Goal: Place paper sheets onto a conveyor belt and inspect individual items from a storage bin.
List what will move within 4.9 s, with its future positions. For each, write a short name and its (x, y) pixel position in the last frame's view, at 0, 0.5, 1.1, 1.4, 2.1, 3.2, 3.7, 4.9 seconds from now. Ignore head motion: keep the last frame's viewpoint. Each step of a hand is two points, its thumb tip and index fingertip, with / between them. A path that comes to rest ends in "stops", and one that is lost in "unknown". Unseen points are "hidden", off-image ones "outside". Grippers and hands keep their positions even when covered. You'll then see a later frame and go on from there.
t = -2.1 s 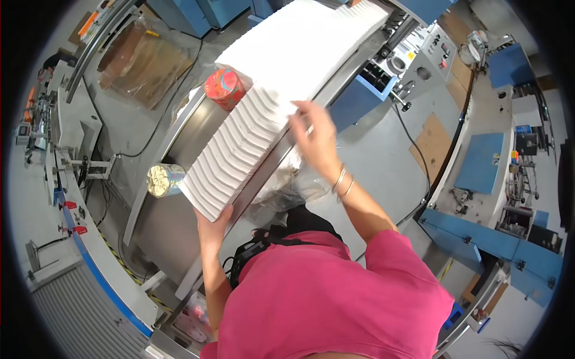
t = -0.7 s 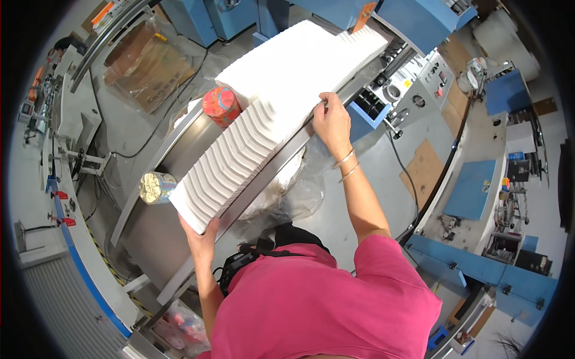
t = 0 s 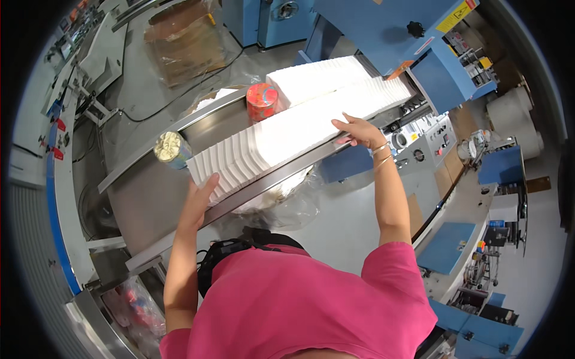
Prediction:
long stack of white folded napkins: (274, 142) (266, 146) (210, 180) (190, 179) (205, 165) (205, 162) (207, 161) hidden
gold-topped can: (172, 150) (172, 150) (172, 150) (172, 150) (166, 146) (281, 144) (286, 144) (286, 144)
left hand: (216, 176)/(206, 164) (208, 177)/(200, 167) (154, 211)/(152, 202) (144, 220)/(137, 208) (154, 209)/(144, 197) (146, 212)/(141, 203) (144, 210)/(141, 203) unknown
right hand: (334, 120)/(344, 116) (327, 125)/(344, 110) (263, 160)/(278, 139) (235, 150)/(251, 133) (160, 165)/(165, 139) (279, 137)/(297, 120) (299, 117)/(307, 111) (336, 125)/(342, 115)

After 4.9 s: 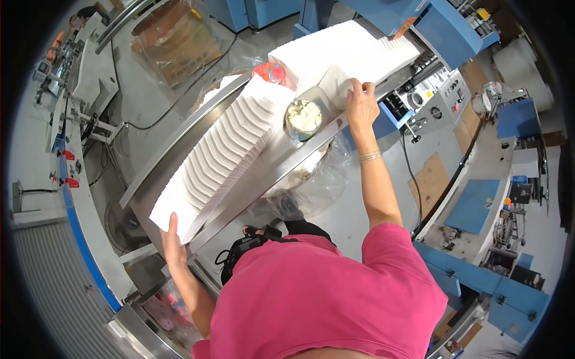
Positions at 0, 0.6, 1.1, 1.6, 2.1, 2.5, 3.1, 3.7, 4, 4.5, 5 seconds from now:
long stack of white folded napkins: hidden hidden (226, 150) (221, 155) (218, 160) (212, 172) (208, 172) (136, 228) (129, 303) (163, 344) (170, 351)
gold-topped can: (303, 119) (321, 100) (326, 93) (336, 87) (336, 87) (336, 87) (336, 87) hidden hidden hidden hidden
right hand: (350, 92)/(353, 82) (313, 106)/(327, 87) (317, 100)/(332, 80) (285, 85)/(290, 70) (264, 87)/(279, 62) (263, 111)/(274, 111) (242, 138)/(256, 125) (143, 174)/(143, 152) (108, 273)/(103, 257) (133, 334)/(136, 327) (147, 357)/(147, 353)

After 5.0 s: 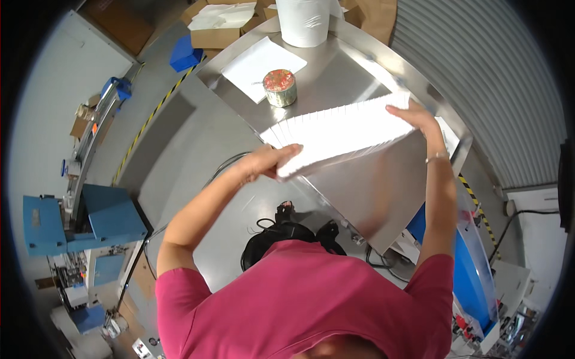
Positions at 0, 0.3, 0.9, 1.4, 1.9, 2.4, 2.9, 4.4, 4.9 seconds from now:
long stack of white folded napkins: (340, 133) (358, 150) (355, 171) (371, 165) stops
white napkin bundle: hidden hidden hidden hidden (462, 245) (468, 248) (449, 242) (500, 305) (500, 305)
white napkin bundle: hidden hidden hidden hidden hidden hidden hidden (447, 238) (490, 293)
left hand: (300, 146)/(297, 156) (353, 210)/(360, 212) (388, 250)/(391, 243) (386, 231)/(393, 232) (398, 236)/(409, 211) (388, 222)/(402, 214) (391, 220)/(400, 207) (385, 211)/(397, 201) (377, 203)/(388, 196)
right hand: (386, 108)/(391, 101) (344, 89)/(358, 69) (294, 123)/(292, 93) (420, 213)/(428, 187) (399, 220)/(409, 199) (403, 222)/(415, 202) (422, 221)/(421, 222) (398, 219)/(406, 203) (437, 225)/(451, 217)

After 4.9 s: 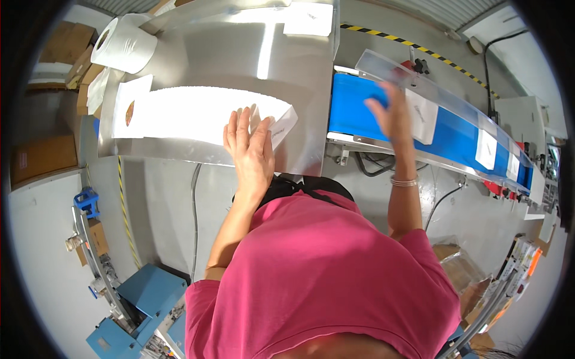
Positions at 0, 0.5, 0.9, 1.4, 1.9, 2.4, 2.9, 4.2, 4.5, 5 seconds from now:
white napkin bundle: (283, 124) (343, 107) (421, 116) (421, 116) (421, 116) (421, 116) (421, 116) hidden hidden hidden
white napkin bundle: hidden (276, 120) (276, 120) (368, 102) (440, 126) (440, 126) (440, 126) hidden hidden hidden
white napkin bundle: hidden hidden hidden (268, 119) (274, 117) (399, 114) (513, 174) (513, 174) (513, 174) hidden
white napkin bundle: hidden hidden hidden hidden hidden (263, 117) (291, 116) (488, 158) stops
white napkin bundle: hidden hidden hidden hidden hidden hidden hidden (246, 118) (250, 117) (375, 106)
left hand: (264, 134)/(268, 120) (255, 131)/(252, 113) (259, 134)/(263, 120) (249, 129)/(249, 114) (255, 128)/(255, 110) (244, 127)/(245, 114) (237, 124)/(235, 107) (226, 126)/(228, 113) (233, 125)/(233, 115) (219, 124)/(220, 110)
right hand: (370, 104)/(381, 85) (358, 99)/(363, 102) (320, 118)/(320, 93) (385, 97)/(392, 100) (286, 120)/(283, 100) (372, 93)/(388, 79) (310, 106)/(309, 98) (345, 97)/(357, 75) (261, 119)/(255, 100) (385, 94)/(405, 85)

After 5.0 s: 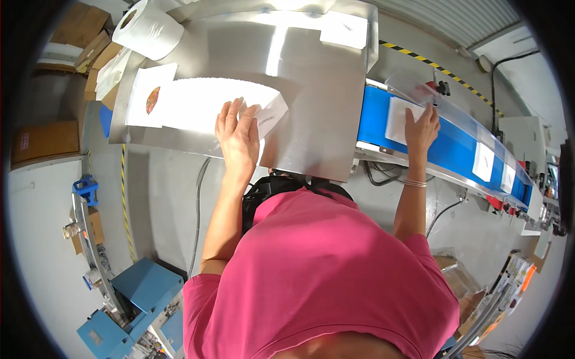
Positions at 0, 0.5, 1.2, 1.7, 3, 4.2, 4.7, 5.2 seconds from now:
white napkin bundle: (404, 121) (500, 165) (500, 165) (500, 165) hidden hidden hidden hidden
white napkin bundle: (273, 112) (283, 117) (492, 187) (492, 187) (492, 187) (492, 187) (492, 187) hidden
white napkin bundle: hidden hidden (266, 105) (383, 109) (496, 169) stops
white napkin bundle: hidden hidden hidden (259, 107) (256, 98) (419, 123) stops
white napkin bundle: hidden hidden hidden hidden hidden (193, 104) (337, 101) (499, 158)
left hand: (251, 123)/(255, 108) (260, 123)/(252, 104) (251, 124)/(256, 111) (240, 115)/(240, 99) (243, 116)/(246, 102) (231, 116)/(236, 105) (218, 110)/(217, 95) (224, 115)/(228, 103)
right hand: (407, 109)/(426, 102) (291, 115)/(292, 102) (287, 120)/(281, 92) (396, 107)/(407, 108) (303, 107)/(302, 77) (300, 107)/(303, 81) (360, 98)/(364, 101) (303, 102)/(306, 77)

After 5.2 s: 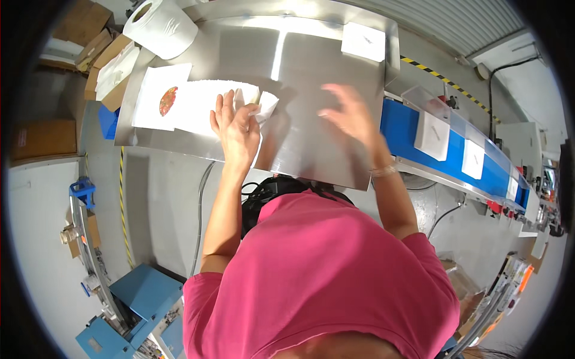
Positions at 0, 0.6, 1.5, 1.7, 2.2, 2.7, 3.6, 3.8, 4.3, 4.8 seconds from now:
white napkin bundle: (267, 106) (317, 111) (468, 152) (468, 152) (468, 152) (468, 152) (468, 152) (468, 152) hidden hidden
white napkin bundle: hidden (254, 104) (274, 114) (347, 115) (423, 131) stops
white napkin bundle: hidden hidden hidden (243, 109) (249, 105) (335, 109) (436, 165) stops
left hand: (249, 120)/(255, 108) (242, 110)/(238, 99) (239, 112)/(228, 94) (225, 112)/(222, 97) (234, 117)/(237, 106) (220, 109)/(218, 93) (232, 120)/(237, 107) (231, 121)/(235, 107) (226, 119)/(232, 108) (227, 122)/(224, 104)
right hand: (328, 112)/(332, 87) (328, 101)/(330, 95) (284, 109)/(286, 100) (360, 108)/(366, 110) (294, 111)/(294, 85) (346, 104)/(350, 103) (258, 116)/(252, 87) (248, 114)/(246, 88) (245, 116)/(243, 91) (242, 118)/(239, 95)

